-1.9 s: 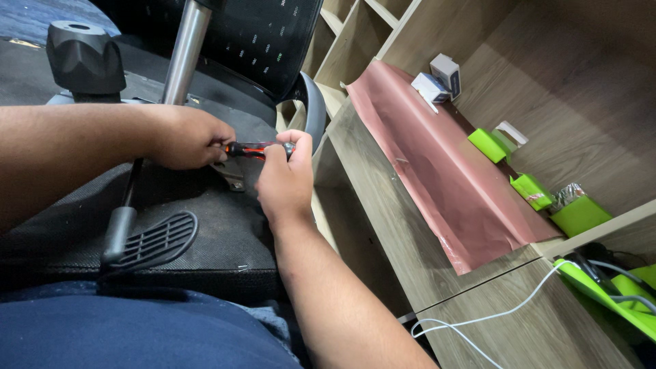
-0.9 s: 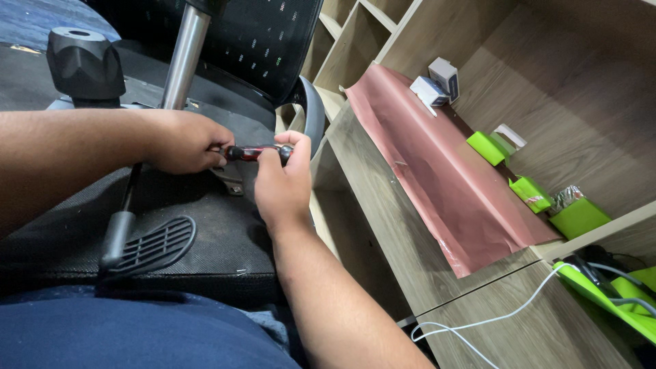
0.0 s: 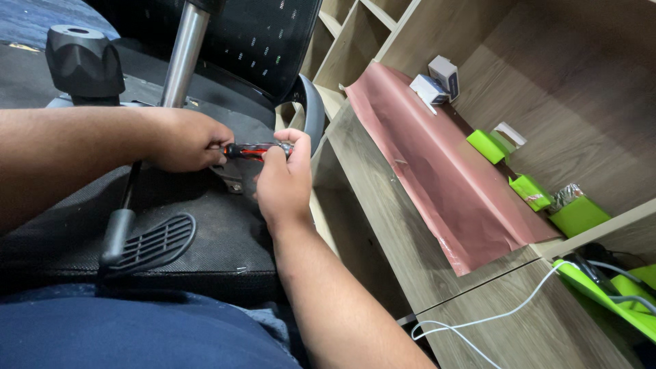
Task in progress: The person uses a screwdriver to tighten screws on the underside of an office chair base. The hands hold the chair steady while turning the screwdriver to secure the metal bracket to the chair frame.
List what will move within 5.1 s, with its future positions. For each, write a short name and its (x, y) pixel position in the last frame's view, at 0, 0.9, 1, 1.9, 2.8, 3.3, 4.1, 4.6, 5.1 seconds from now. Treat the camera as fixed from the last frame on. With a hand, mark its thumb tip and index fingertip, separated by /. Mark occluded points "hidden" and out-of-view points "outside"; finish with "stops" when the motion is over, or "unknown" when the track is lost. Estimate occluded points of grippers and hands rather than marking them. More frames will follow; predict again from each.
left hand: (223, 161)/(218, 162) (225, 163)/(219, 161) (224, 166)/(221, 162) (224, 164)/(217, 162) (224, 165)/(218, 162) (223, 166)/(216, 160) (223, 165)/(218, 163) (221, 160)/(223, 147) (222, 171)/(231, 145)
right hand: (273, 153)/(275, 143) (273, 149)/(275, 146) (280, 130)/(273, 144) (280, 132)/(271, 143) (277, 140)/(272, 151) (276, 134)/(272, 142) (274, 141)/(270, 153) (263, 142)/(270, 141) (268, 149)/(273, 138)

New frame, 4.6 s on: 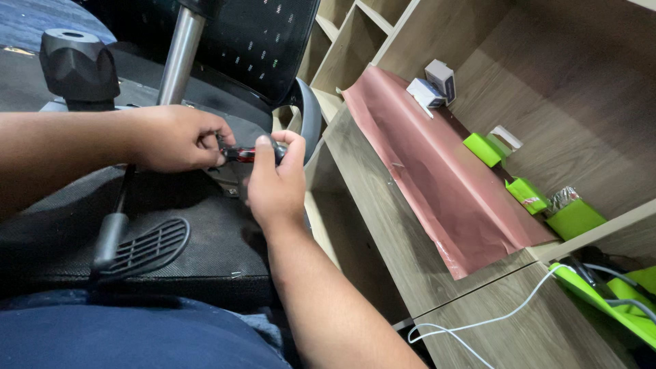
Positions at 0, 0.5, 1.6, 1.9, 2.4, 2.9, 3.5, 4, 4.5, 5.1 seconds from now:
left hand: (221, 162)/(223, 150) (222, 174)/(231, 148) (219, 185)/(224, 150) (217, 184)/(226, 150) (213, 189)/(223, 152) (216, 186)/(225, 148) (218, 187)/(228, 152) (215, 188)/(220, 153) stops
right hand: (263, 145)/(270, 144) (268, 152)/(273, 141) (271, 151)/(272, 155) (271, 157)/(283, 147) (268, 156)/(276, 149) (271, 151)/(276, 156) (281, 140)/(272, 153) (276, 140)/(272, 151) (276, 143)/(275, 154) (270, 138)/(267, 150)

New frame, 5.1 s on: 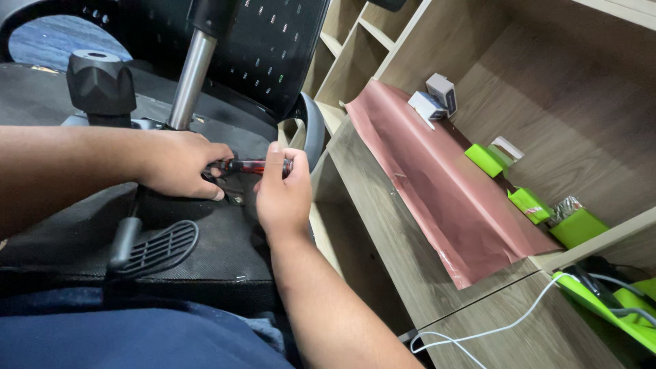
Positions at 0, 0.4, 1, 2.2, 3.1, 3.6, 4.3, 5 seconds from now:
right hand: (274, 148)/(272, 160) (278, 152)/(274, 165) (276, 146)/(276, 158) (271, 167)/(282, 148) (275, 162)/(284, 154) (273, 163)/(280, 154) (272, 154)/(275, 155) (270, 161)/(276, 165)

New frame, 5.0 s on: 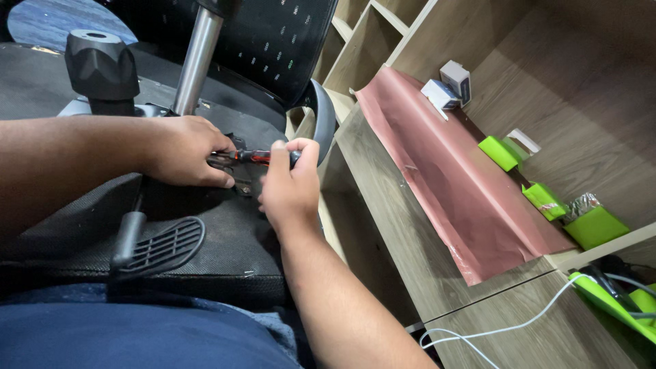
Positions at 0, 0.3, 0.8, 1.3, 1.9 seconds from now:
right hand: (278, 150)/(284, 155) (281, 156)/(286, 143) (278, 155)/(284, 143) (288, 153)/(281, 157) (276, 144)/(280, 142)

